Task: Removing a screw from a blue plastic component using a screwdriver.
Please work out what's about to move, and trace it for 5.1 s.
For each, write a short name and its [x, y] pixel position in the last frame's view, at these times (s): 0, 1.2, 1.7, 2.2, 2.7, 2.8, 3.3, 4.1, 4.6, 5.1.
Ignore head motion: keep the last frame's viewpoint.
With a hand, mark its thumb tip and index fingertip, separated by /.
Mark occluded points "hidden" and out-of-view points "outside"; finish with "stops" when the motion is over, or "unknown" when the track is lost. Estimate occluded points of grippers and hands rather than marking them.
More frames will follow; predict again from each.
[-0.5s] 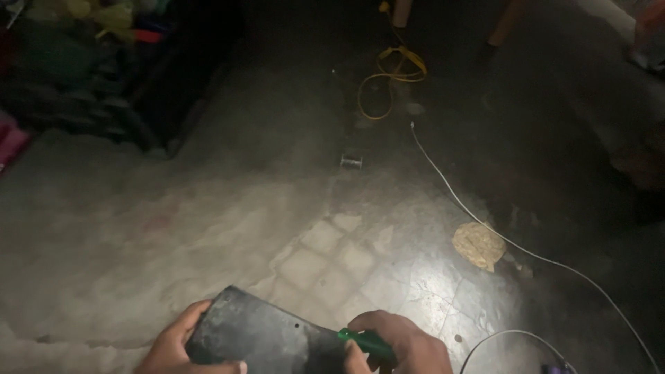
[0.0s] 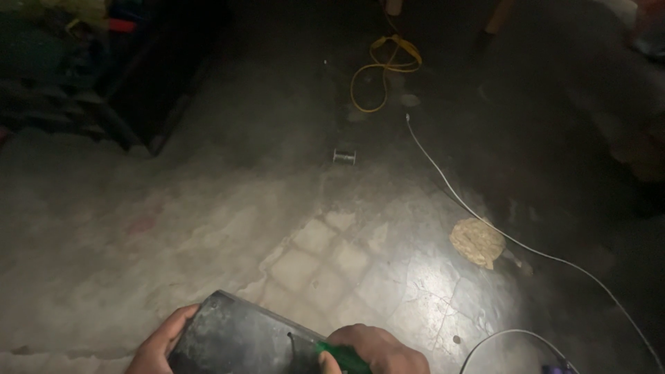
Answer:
dark blue plastic casing: [241, 340] [253, 342] [256, 342] [252, 351] [252, 352] [253, 351] [248, 350] [252, 355] [262, 357] [258, 358]
left hand: [199, 373]/[201, 308] [243, 367]/[233, 300] [253, 369]/[236, 304] [254, 373]/[231, 305] outside/[235, 307] outside/[233, 308] [250, 368]/[225, 303] outside/[231, 305] outside/[231, 297] outside/[232, 301]
right hand: [328, 353]/[335, 349] [327, 349]/[321, 339] [326, 335]/[344, 334] [320, 344]/[321, 338] [325, 347]/[336, 340] [332, 356]/[326, 347] [323, 358]/[316, 344] [319, 353]/[318, 346] [324, 359]/[329, 334] [325, 354]/[334, 333]

